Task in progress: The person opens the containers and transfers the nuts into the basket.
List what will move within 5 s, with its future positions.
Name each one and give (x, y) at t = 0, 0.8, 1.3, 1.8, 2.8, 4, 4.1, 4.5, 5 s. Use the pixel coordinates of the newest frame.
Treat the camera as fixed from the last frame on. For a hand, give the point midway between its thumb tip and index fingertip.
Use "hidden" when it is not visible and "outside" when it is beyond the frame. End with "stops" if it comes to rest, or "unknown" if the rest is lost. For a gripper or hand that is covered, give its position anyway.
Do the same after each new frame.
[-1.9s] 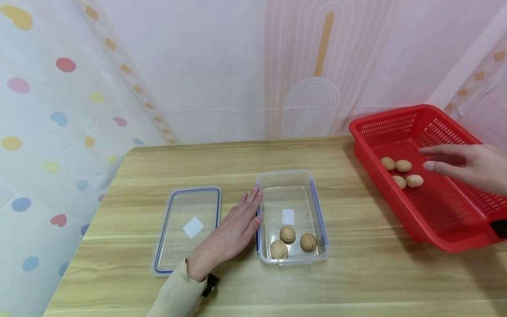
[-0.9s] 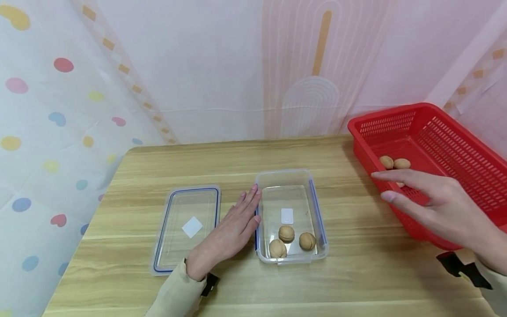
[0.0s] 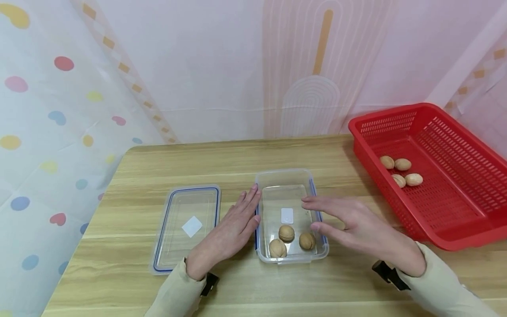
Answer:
walnut: (287, 233) (287, 233) (287, 233) (285, 235) (291, 229) (330, 214) (335, 212) (361, 204) (390, 189)
right hand: (295, 216) (270, 228) (268, 234) (270, 238) (276, 231) (314, 214) (319, 213) (345, 206) (374, 192)

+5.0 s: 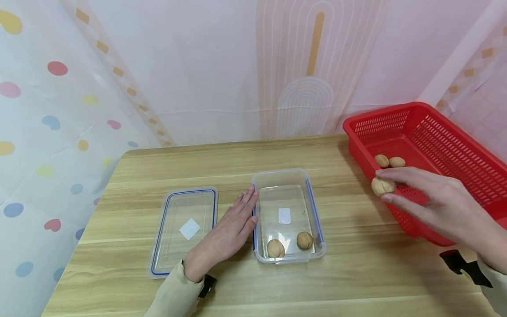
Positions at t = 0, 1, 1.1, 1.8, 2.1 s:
walnut: (383, 186) (419, 163) (420, 161) (424, 151) hidden
right hand: (368, 189) (406, 166) (407, 164) (407, 151) unknown

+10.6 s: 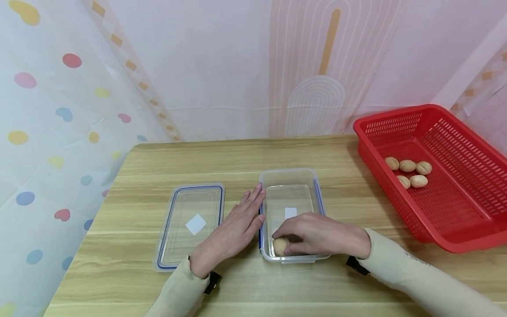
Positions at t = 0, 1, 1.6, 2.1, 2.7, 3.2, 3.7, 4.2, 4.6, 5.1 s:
walnut: (281, 247) (299, 234) (322, 227) (352, 217) (393, 206) (422, 195) (435, 189) (451, 176) (448, 169) (446, 158)
right hand: (268, 245) (285, 234) (310, 225) (342, 219) (380, 210) (410, 193) (424, 186) (433, 172) (433, 165) (431, 155)

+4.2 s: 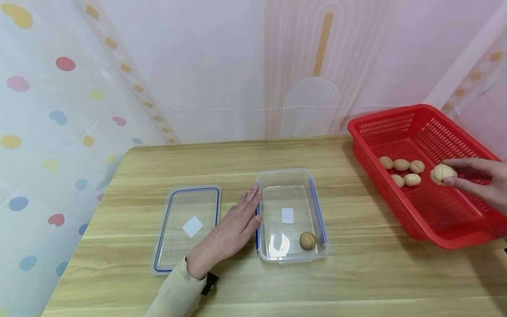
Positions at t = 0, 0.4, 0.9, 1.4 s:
walnut: (443, 174) (440, 167) (438, 157) hidden
right hand: (426, 171) (425, 163) (423, 154) unknown

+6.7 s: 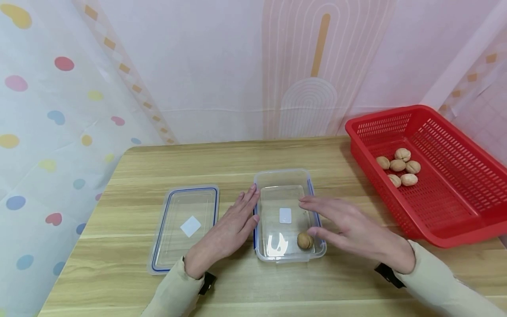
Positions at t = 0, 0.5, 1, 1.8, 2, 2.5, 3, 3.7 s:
walnut: (305, 240) (305, 240) (305, 240) (304, 239) (304, 239) (303, 238) (300, 235) (310, 231)
right hand: (292, 217) (285, 229) (285, 234) (288, 238) (290, 240) (288, 238) (284, 236) (294, 232)

